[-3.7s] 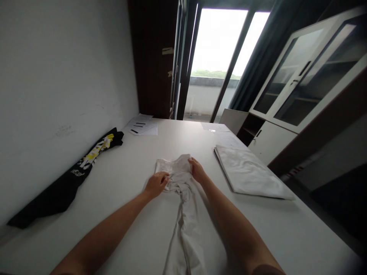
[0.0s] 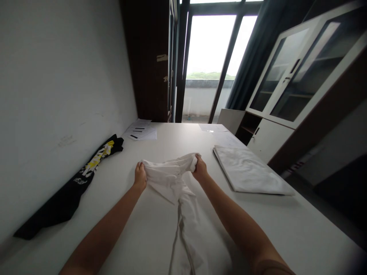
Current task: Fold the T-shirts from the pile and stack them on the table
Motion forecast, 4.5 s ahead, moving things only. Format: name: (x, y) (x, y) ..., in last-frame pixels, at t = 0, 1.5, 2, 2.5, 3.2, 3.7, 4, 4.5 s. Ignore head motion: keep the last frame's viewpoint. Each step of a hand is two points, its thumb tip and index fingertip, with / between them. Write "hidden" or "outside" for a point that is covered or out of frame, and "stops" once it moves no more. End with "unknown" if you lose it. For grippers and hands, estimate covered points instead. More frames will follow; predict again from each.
white T-shirt: (183, 202) hidden (170, 189) (168, 205) (166, 199) stops

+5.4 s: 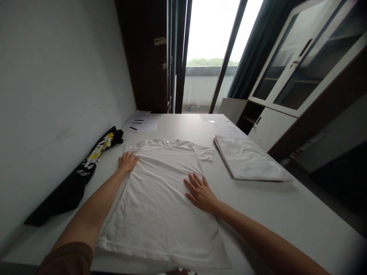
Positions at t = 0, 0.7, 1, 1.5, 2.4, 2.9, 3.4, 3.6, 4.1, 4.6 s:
white T-shirt: (163, 195) (168, 183) (171, 175) (170, 174) (170, 172) (173, 171) (174, 172) (174, 173) (170, 176) (170, 175)
left hand: (138, 157)/(134, 154) (163, 149)/(162, 144) (164, 145)/(161, 140) (165, 144)/(162, 138) (170, 143)/(167, 138) (169, 143)/(166, 138) (169, 152)/(167, 145) (170, 151)/(167, 144) (145, 146)/(141, 142) (150, 144)/(148, 140)
right hand: (187, 195)/(184, 181) (179, 149)/(178, 144) (180, 146)/(181, 141) (178, 142)/(182, 138) (176, 143)/(178, 139) (192, 142)/(193, 139) (196, 145)/(196, 142) (194, 145)/(194, 142) (190, 147)/(193, 142) (190, 146)/(193, 141)

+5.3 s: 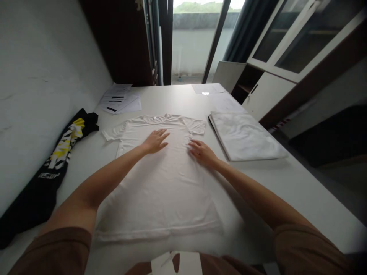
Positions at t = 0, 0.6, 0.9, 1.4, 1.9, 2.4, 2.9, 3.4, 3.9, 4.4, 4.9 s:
white T-shirt: (161, 172) (161, 172) (161, 172) (161, 172) (161, 170) (163, 171) (164, 171) (162, 172) (163, 181) stops
left hand: (167, 144)/(169, 135) (195, 156)/(195, 144) (195, 148)/(194, 138) (193, 143)/(195, 135) (196, 142)/(196, 133) (196, 142)/(195, 134) (195, 142)/(194, 132) (196, 141)/(194, 132) (185, 149)/(188, 141) (193, 146)/(191, 138) (198, 144)/(195, 134)
right hand: (191, 152)/(188, 145) (212, 233)/(207, 209) (214, 228)/(207, 213) (210, 219)/(205, 203) (216, 210)/(208, 198) (215, 208)/(207, 210) (217, 223)/(225, 233) (220, 211)/(220, 216) (193, 189)/(191, 173) (205, 226)/(203, 199) (211, 248)/(210, 217)

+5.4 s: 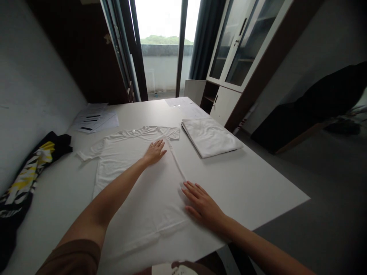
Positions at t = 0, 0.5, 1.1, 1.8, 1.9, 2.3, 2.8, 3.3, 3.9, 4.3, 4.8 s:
left hand: (165, 151)/(165, 143) (116, 177)/(112, 169) (115, 226)/(111, 206) (123, 158)/(116, 153) (119, 157)/(112, 153) (137, 154)/(128, 146) (122, 152)/(112, 148) (129, 154)/(120, 148) (130, 157)/(123, 150) (126, 162)/(121, 154) (130, 164)/(125, 156)
right hand: (187, 207)/(181, 190) (156, 163)/(154, 153) (156, 151)/(155, 145) (156, 153)/(156, 146) (156, 153)/(156, 146) (154, 154)/(153, 147) (154, 156)/(153, 148) (155, 153)/(156, 145) (155, 153)/(156, 145) (148, 163)/(145, 154) (152, 157)/(151, 148)

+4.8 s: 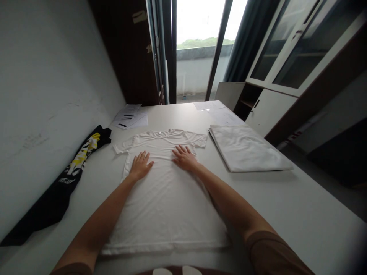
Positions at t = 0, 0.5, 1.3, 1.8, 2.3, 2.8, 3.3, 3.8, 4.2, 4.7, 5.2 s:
left hand: (152, 162)/(149, 154) (151, 162)/(150, 155) (144, 162)/(142, 155) stops
right hand: (174, 159)/(173, 150) (175, 157)/(173, 149) (196, 146)/(198, 142) (200, 145)/(202, 141) stops

